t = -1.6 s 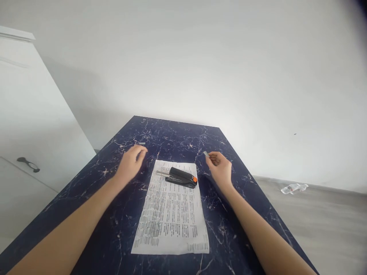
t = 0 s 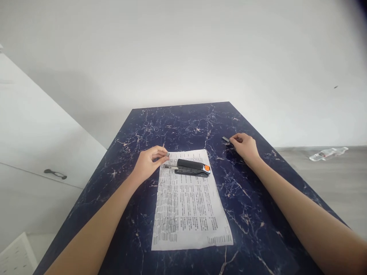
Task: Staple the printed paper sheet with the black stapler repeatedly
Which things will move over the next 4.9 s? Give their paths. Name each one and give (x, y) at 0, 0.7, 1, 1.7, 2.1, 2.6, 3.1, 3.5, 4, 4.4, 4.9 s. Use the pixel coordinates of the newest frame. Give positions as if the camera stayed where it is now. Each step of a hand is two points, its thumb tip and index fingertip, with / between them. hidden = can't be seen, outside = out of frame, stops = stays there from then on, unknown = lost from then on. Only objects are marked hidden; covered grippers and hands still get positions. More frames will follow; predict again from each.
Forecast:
black stapler with orange button: (192, 168) (192, 168) (192, 168) (192, 167) (193, 169) (197, 161) (217, 154) (217, 170) (221, 165) (225, 161) (228, 156)
printed paper sheet: (189, 199) (189, 199) (189, 199) (189, 199) (189, 199) (189, 199) (185, 188) (185, 187) (178, 190) stops
small silver staple strip: (167, 156) (172, 161) hidden hidden hidden hidden hidden hidden hidden hidden hidden
left hand: (168, 158)/(166, 153) (172, 168)/(176, 166) (172, 168)/(177, 166) (168, 168)/(173, 168) (181, 172)/(181, 162) (180, 162)/(181, 151) (171, 158)/(171, 152) stops
right hand: (232, 140)/(231, 142) (229, 139)/(230, 142) (228, 139)/(230, 143) (194, 173)/(189, 164) (192, 174)/(186, 166) (197, 161)/(194, 153) (216, 157)/(213, 151) (217, 180)/(209, 173) (194, 182)/(185, 174) (186, 191)/(180, 178) (224, 166)/(221, 161)

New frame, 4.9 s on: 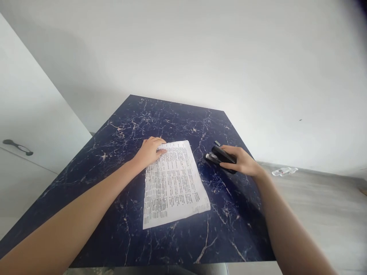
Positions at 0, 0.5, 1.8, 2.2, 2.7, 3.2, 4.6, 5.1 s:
black stapler with orange button: (221, 158) (180, 166) (164, 160) (164, 160) (164, 160) (180, 171) (186, 158) (188, 161)
printed paper sheet: (173, 182) (181, 188) (161, 178) (137, 181) (176, 193) (178, 190) stops
small silver staple strip: hidden hidden hidden hidden hidden hidden (173, 148) (194, 148)
left hand: (166, 151)/(168, 146) (161, 141)/(164, 141) (124, 125)/(133, 127) (101, 123)/(109, 123) (164, 150)/(171, 154) (168, 156)/(177, 158) (176, 149)/(178, 147) (165, 141)/(172, 138)
right hand: (216, 165)/(214, 161) (184, 177)/(180, 161) (150, 147)/(155, 134) (137, 149)/(131, 142) (178, 161)/(169, 153) (188, 177)/(184, 169) (196, 172)/(190, 166) (191, 166)/(192, 162)

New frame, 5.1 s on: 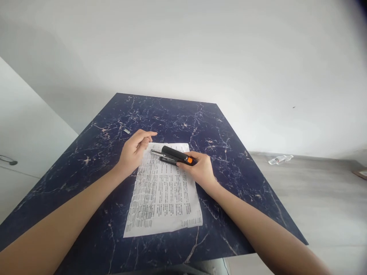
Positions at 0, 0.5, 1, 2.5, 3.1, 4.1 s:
small silver staple strip: (178, 144) (196, 144) (211, 143) (212, 139) stops
small silver staple strip: (127, 131) (127, 131) hidden (149, 142) (153, 147) (149, 149)
left hand: (148, 138)/(156, 135) (168, 169)/(178, 165) (136, 133)/(140, 128) (149, 143)/(151, 145) (152, 152)/(151, 152) (154, 152)/(157, 147)
right hand: (180, 163)/(181, 158) (173, 174)/(172, 164) (212, 143)/(214, 143) (190, 151)/(185, 148) (180, 165)/(174, 154) (181, 165)/(175, 155)

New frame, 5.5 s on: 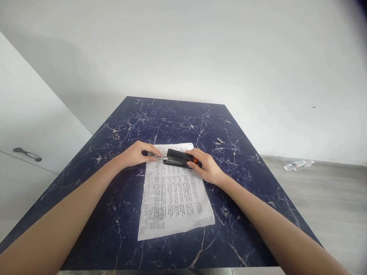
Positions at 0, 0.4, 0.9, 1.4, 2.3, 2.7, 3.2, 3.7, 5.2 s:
black stapler with orange button: (182, 159) (184, 159) (182, 160) (184, 161) (199, 166) (194, 173) (192, 171) (180, 172) (232, 185)
printed paper sheet: (174, 190) (174, 190) (174, 190) (174, 190) (171, 187) (165, 186) (163, 186) (163, 186) (225, 192)
left hand: (159, 161)/(163, 156) (155, 160)/(160, 159) (166, 158)/(168, 158) (162, 147)/(166, 147) (161, 149)/(166, 148) (162, 150)/(168, 149) (174, 167)/(182, 157) (173, 167)/(181, 156) (150, 134)/(155, 140)
right hand: (189, 162)/(184, 155) (191, 160)/(187, 155) (190, 162)/(186, 156) (191, 159)/(189, 154) (203, 168)/(201, 163) (198, 179)/(200, 173) (200, 159)/(190, 149) (179, 174)/(176, 163) (227, 172)/(226, 168)

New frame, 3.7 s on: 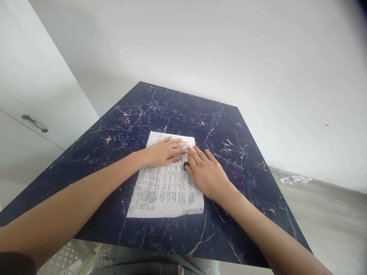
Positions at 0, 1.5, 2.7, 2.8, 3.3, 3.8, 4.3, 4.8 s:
black stapler with orange button: (188, 166) (237, 187) (145, 162) (145, 162) (145, 162) (200, 155) (202, 154) (199, 154)
printed paper sheet: (168, 176) (230, 192) (138, 171) (142, 172) (181, 179) (188, 174) stops
left hand: (181, 160)/(189, 151) (163, 123)/(167, 130) (100, 110)/(105, 111) (106, 110)/(112, 111) (172, 152)/(181, 148) (174, 150)/(183, 144) (175, 165)/(184, 143) (176, 160)/(184, 138)
right hand: (187, 167)/(185, 156) (235, 174)/(233, 169) (134, 137)/(130, 128) (143, 141)/(138, 133) (188, 141)/(185, 141) (196, 157)/(192, 145) (213, 157)/(201, 145) (200, 161)/(195, 151)

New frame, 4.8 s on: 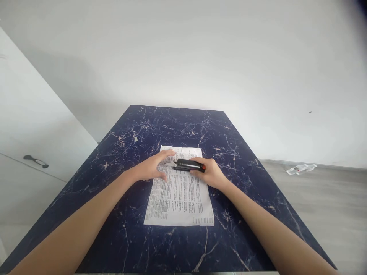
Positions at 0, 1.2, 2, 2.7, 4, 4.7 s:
small silver staple strip: (136, 139) (136, 139) (136, 139) hidden (167, 154) (174, 160)
small silver staple strip: hidden hidden (187, 160) (219, 147) stops
left hand: (170, 174)/(175, 152) (178, 172)/(180, 163) (173, 158)/(174, 156) (139, 144)/(142, 141) (168, 155)/(167, 159) (173, 162)/(176, 161)
right hand: (194, 171)/(187, 163) (182, 180)/(174, 172) (197, 165)/(189, 163) (223, 149)/(220, 149) stops

